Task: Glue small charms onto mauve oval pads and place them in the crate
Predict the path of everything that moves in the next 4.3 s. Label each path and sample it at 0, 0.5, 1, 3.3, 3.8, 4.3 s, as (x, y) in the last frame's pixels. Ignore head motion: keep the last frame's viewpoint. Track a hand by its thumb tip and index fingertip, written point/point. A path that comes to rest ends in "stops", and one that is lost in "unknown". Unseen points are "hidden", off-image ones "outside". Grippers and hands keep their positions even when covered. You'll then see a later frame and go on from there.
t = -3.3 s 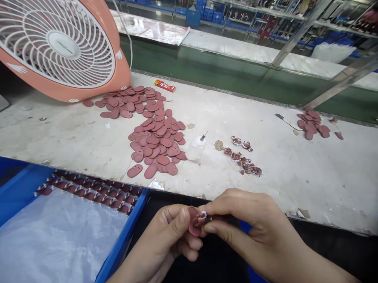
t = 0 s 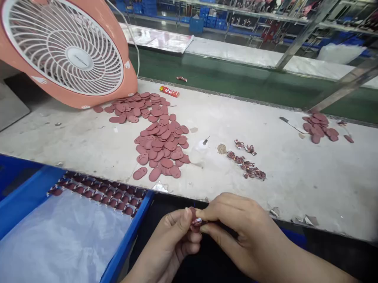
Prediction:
mauve oval pad: (194, 219) (191, 219) (183, 220) (58, 200) (59, 198) (31, 190)
small dark and white charm: (198, 222) (196, 219) (186, 221) (49, 198) (50, 197) (21, 188)
left hand: (196, 209)/(199, 221) (196, 207)/(202, 215) (178, 202)/(189, 224) (62, 200)/(56, 198) (63, 198)/(57, 197) (87, 187)/(72, 179)
right hand: (207, 224)/(199, 230) (224, 233)/(218, 195) (205, 234)/(194, 216) unknown

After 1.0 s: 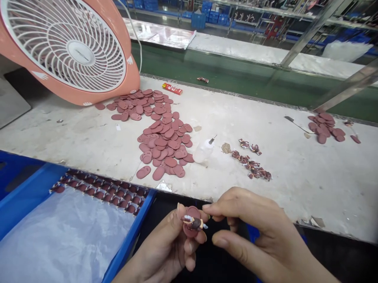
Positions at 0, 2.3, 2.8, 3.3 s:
mauve oval pad: (191, 222) (60, 197) (61, 195) (33, 188)
small dark and white charm: (195, 223) (51, 196) (51, 194) (23, 186)
left hand: (184, 203)/(195, 225) (64, 197)/(58, 195) (65, 196)/(59, 195) (89, 186)/(75, 177)

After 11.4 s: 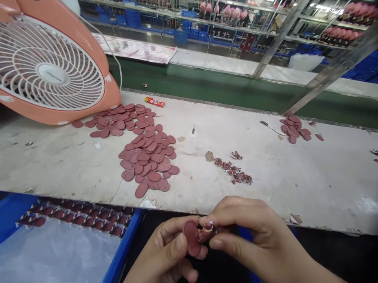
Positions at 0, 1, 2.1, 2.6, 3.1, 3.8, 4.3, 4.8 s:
mauve oval pad: (192, 238) (189, 237) (185, 238) hidden hidden (183, 231) (181, 230) (174, 218)
small dark and white charm: (207, 231) (196, 236) (188, 242) outside (189, 258) (187, 233) (185, 232) (175, 214)
left hand: (192, 233)/(203, 223) (191, 231)/(201, 230) (184, 234)/(192, 230) unknown
right hand: (210, 242)/(198, 232) (201, 244)/(186, 245) (200, 241)/(190, 249) (199, 266)/(186, 276) unknown

